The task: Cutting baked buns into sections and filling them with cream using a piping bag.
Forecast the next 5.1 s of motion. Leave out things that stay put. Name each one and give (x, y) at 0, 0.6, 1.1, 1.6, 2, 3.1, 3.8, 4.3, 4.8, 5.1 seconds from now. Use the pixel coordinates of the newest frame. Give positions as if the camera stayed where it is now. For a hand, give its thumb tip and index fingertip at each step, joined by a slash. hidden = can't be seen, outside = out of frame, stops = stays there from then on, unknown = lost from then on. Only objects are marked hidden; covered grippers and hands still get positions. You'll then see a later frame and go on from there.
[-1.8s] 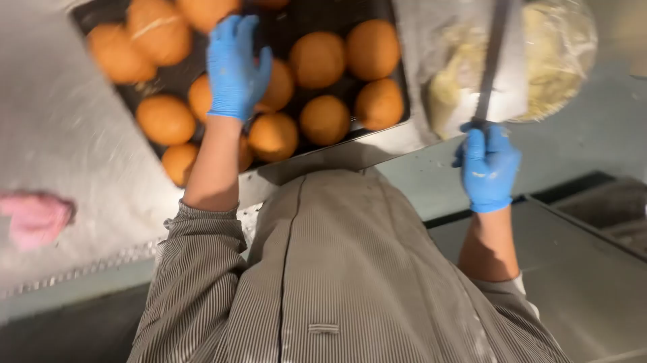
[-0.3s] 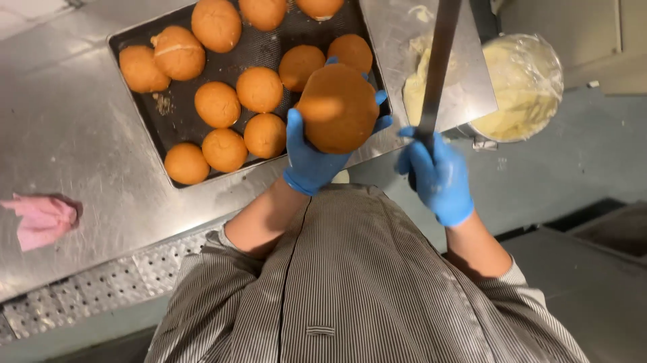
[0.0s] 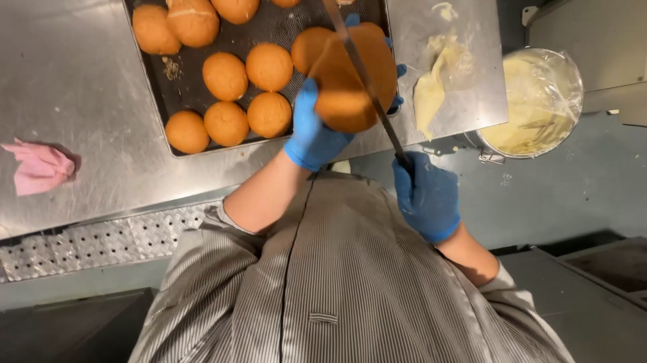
long knife with black handle: (364, 81) (348, 86) (349, 79) (362, 88) (350, 95) (395, 104) (344, 94) (332, 80) (270, 50) (286, 30)
round golden bun: (354, 81) (354, 99) (340, 79) (330, 83) (341, 99) (313, 82) (319, 68) (327, 77) (175, 59) (142, 76)
left hand: (310, 82)/(345, 71) (318, 109)/(352, 88) (297, 93)/(331, 81) (280, 75)/(332, 63) (302, 101)/(341, 81) (255, 76)/(312, 44) (266, 67)/(314, 38) (278, 69)/(322, 41) (146, 57)/(149, 48) (176, 76)/(126, 60)
right hand: (398, 167)/(400, 160) (379, 167)/(387, 165) (391, 174)/(386, 178) (396, 179)/(399, 173) (385, 178)/(393, 171) (430, 195)/(427, 191) (385, 196)/(390, 184) (363, 169)/(365, 160) (317, 119)/(321, 113) (323, 106)/(330, 104)

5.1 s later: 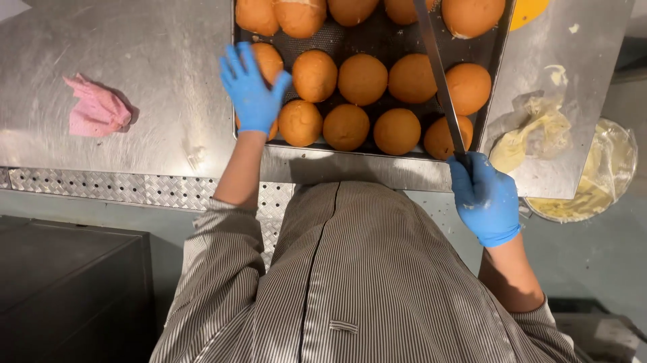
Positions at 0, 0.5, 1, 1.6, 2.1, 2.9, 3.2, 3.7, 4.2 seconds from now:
long knife with black handle: (440, 79) (465, 108) (539, 142) (486, 159) (453, 161) (458, 170) (488, 177) (449, 167) (455, 165)
round golden bun: (314, 76) (311, 73) (466, 147) (453, 160) (449, 154) (463, 175) (462, 169) (451, 156) (478, 190)
left hand: (282, 73)/(241, 46) (321, 104)/(316, 48) (459, 201)/(499, 132) (428, 152)/(470, 128) (425, 158)/(451, 138) (421, 149)/(470, 145) (424, 148)/(468, 139) (413, 144)/(455, 130) (427, 167)/(474, 142)
right hand: (453, 164)/(459, 162) (466, 182)/(471, 181) (496, 165)/(498, 151) (490, 238)/(502, 228) (466, 259)/(480, 251) (481, 249)/(491, 246) (493, 267)/(501, 261) (473, 267)/(485, 261) (457, 250)/(468, 245)

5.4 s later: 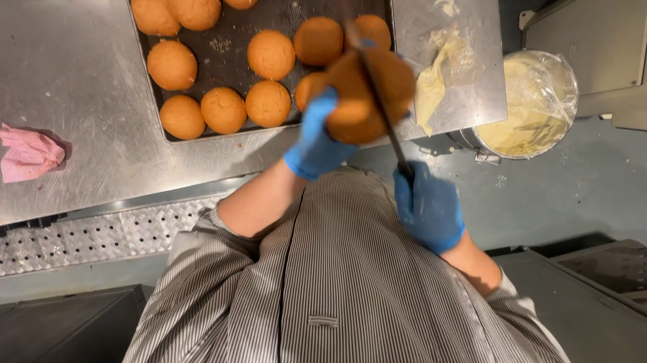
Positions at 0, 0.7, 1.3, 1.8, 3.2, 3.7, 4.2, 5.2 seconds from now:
long knife with black handle: (376, 96) (307, 81) (323, 41) (381, 52) (325, 96) (319, 105) (309, 108) (343, 107)
round golden bun: (368, 96) (288, 61) (204, 56) (194, 60) stops
round golden bun: (271, 54) (271, 54) (271, 54) (264, 43) (327, 95) (310, 89) (311, 96) (329, 102)
left hand: (327, 101)/(351, 88) (245, 68)/(271, 44) (188, 56)/(165, 32) (272, 62)/(257, 7) (281, 110)/(314, 95) (269, 91)/(309, 76) (242, 87)/(305, 75) (284, 96)/(323, 75)
right hand: (399, 177)/(401, 168) (349, 159)/(353, 152) (349, 110)/(358, 108) (376, 122)/(380, 122) (356, 169)/(361, 162) (359, 185)/(366, 176) (371, 185)/(382, 182) (372, 197)/(379, 189)

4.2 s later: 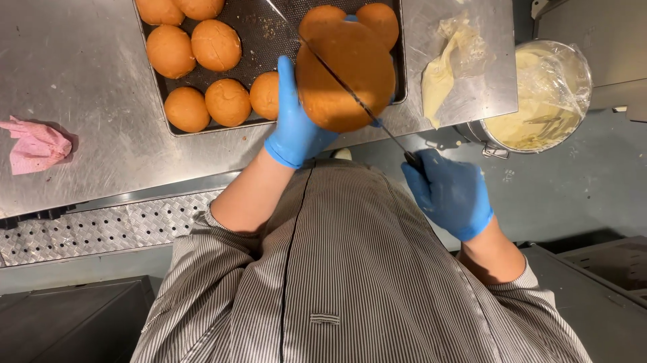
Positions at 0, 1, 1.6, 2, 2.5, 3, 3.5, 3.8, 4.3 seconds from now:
long knife with black handle: (346, 88) (377, 88) (368, 106) (399, 86) (383, 79) (368, 62) (342, 43) (385, 19) (432, 24)
round golden bun: (345, 77) (365, 82) (356, 95) (349, 76) (370, 82) (365, 68) (303, 10) (258, 23) (262, 26)
round golden bun: (321, 25) (321, 25) (321, 25) (321, 25) (321, 25) (321, 25) (321, 25) (321, 25) (335, 31)
left hand: (281, 65)/(343, 54) (324, 74)/(362, 54) (281, 79)/(351, 66) (291, 63)/(349, 41) (330, 72)/(370, 58) (319, 57)/(354, 36) (267, 14)/outside (248, 24)/(232, 4) (343, 63)/(335, 1)
right hand: (406, 166)/(417, 163) (404, 179)/(411, 171) (414, 183)/(427, 171) (419, 176)/(412, 169) (404, 183)/(403, 176) (390, 154)/(400, 139) (376, 119)/(381, 115) (394, 99)/(400, 103) (422, 111)/(425, 110)

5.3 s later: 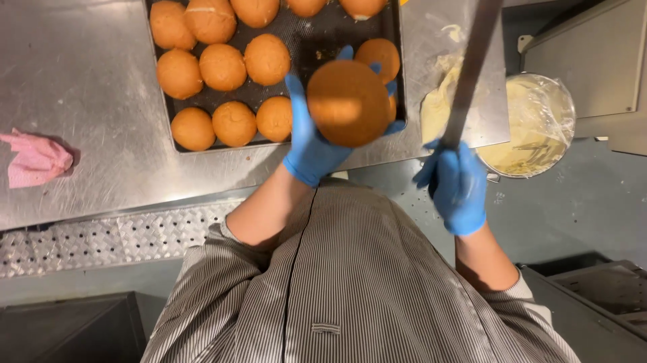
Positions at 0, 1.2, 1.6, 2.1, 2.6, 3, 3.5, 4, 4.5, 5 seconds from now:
long knife with black handle: (467, 81) (371, 97) (363, 106) (389, 103) (385, 108) (365, 105) (390, 115) (369, 107) (372, 107) (363, 97)
round golden bun: (348, 103) (379, 118) (359, 105) (363, 105) (379, 118) (367, 117) (364, 126) (355, 103) (366, 107) (368, 102)
left hand: (285, 73)/(351, 50) (342, 110)/(379, 85) (310, 94)/(358, 69) (318, 85)/(365, 77) (341, 114)/(372, 92) (321, 111)/(359, 87) (308, 88)/(368, 74) (312, 98)/(353, 86) (329, 107)/(361, 88) (328, 101)/(360, 88)
right hand: (443, 154)/(429, 150) (394, 182)/(396, 175) (398, 190)/(402, 185) (419, 191)/(422, 184) (409, 189)/(415, 185) (401, 190)/(404, 183) (434, 196)/(438, 185) (408, 196)/(409, 187) (397, 197)/(400, 190) (386, 180)/(389, 174)

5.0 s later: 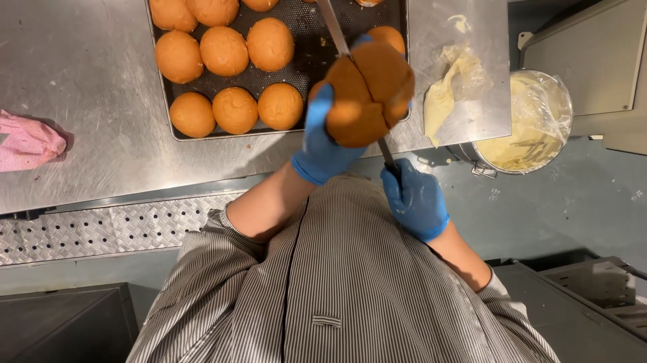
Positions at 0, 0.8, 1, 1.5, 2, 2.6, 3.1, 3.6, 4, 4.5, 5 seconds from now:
long knife with black handle: (364, 89) (461, 74) (476, 89) (522, 95) (455, 83) (399, 97) (403, 117) (397, 117) (410, 122) (391, 124) (404, 119)
round golden bun: (369, 94) (333, 39) (337, 51) stops
round golden bun: (385, 42) (385, 42) (403, 38) (465, 90) (400, 113) (407, 134) (423, 135) (419, 136) (408, 135) (411, 143) (424, 156)
left hand: (327, 93)/(361, 79) (320, 26)/outside (388, 88)/(402, 33) (425, 148)/(466, 85) (358, 132)/(378, 105) (359, 132)/(385, 106) (368, 129)/(386, 112) (337, 100)/(391, 91) (337, 99)/(385, 81) (349, 114)/(387, 94) (363, 120)/(399, 97)
right hand: (386, 174)/(389, 168) (450, 148)/(455, 154) (454, 157)/(456, 164) (475, 139)/(471, 135) (434, 139)/(426, 129) (422, 182)/(421, 175) (421, 194)/(424, 188) (442, 204)/(447, 195) (443, 206)/(445, 201) (433, 207)/(443, 207) (432, 202)/(433, 196)

